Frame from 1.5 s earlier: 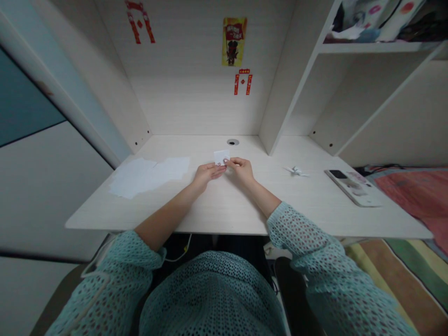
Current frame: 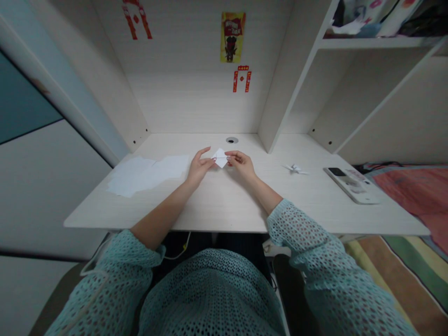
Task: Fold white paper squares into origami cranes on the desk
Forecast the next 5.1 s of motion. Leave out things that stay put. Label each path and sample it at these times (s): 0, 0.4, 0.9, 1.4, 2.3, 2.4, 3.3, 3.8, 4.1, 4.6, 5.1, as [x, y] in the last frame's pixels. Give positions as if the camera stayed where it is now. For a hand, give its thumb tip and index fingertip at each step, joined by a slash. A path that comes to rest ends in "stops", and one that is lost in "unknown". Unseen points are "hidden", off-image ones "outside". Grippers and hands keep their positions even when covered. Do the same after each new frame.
left hand: [218, 160]/[211, 149] [222, 168]/[221, 157] [219, 166]/[219, 157] [219, 167]/[218, 158] [218, 160]/[217, 159] [217, 160]/[217, 159] [217, 159]/[215, 159] [216, 158]/[215, 158] [217, 159]/[215, 159] [221, 163]/[207, 157] [220, 162]/[215, 152]
right hand: [227, 158]/[226, 156] [227, 158]/[225, 155] [225, 165]/[223, 158] [224, 163]/[222, 160] [223, 160]/[223, 160] [223, 161]/[223, 160] [224, 160]/[225, 157] [224, 160]/[224, 157] [224, 160]/[227, 159] [225, 159]/[235, 163] [227, 158]/[240, 162]

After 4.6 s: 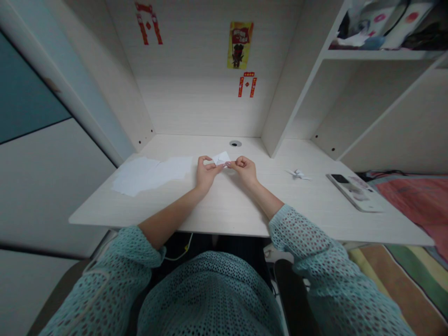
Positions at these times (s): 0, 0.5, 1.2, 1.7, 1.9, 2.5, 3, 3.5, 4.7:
left hand: [225, 166]/[211, 160] [224, 164]/[219, 155] [224, 163]/[224, 165] [224, 164]/[224, 167] [223, 164]/[223, 168] [224, 165]/[223, 168] [221, 164]/[220, 168] [223, 166]/[218, 150] [221, 162]/[219, 160]
right hand: [229, 163]/[238, 166] [231, 162]/[244, 165] [224, 168]/[226, 166] [225, 166]/[229, 172] [228, 164]/[227, 171] [227, 165]/[228, 169] [228, 163]/[226, 165] [229, 165]/[227, 161] [228, 162]/[227, 160]

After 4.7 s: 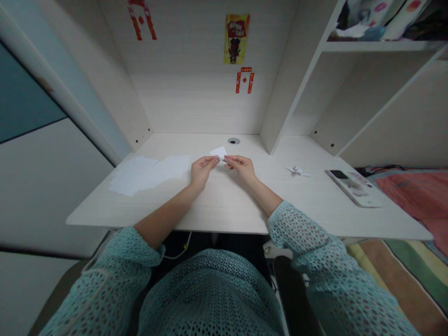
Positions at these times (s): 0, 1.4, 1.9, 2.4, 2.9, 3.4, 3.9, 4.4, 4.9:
small folded white paper: [218, 154] [218, 154] [221, 155] [221, 156] [222, 155] [222, 156] [221, 156] [224, 169] [220, 167]
left hand: [219, 160]/[217, 158] [217, 158]/[210, 158] [222, 162]/[214, 154] [222, 162]/[218, 159] [222, 162]/[217, 158] [222, 162]/[217, 158] [220, 161]/[215, 156] [222, 171]/[219, 155] [220, 163]/[218, 156]
right hand: [226, 159]/[225, 158] [225, 160]/[225, 158] [226, 160]/[233, 159] [228, 160]/[236, 159] [224, 163]/[229, 154] [224, 162]/[229, 156] [228, 161]/[226, 153] [224, 165]/[223, 158] [225, 163]/[223, 161]

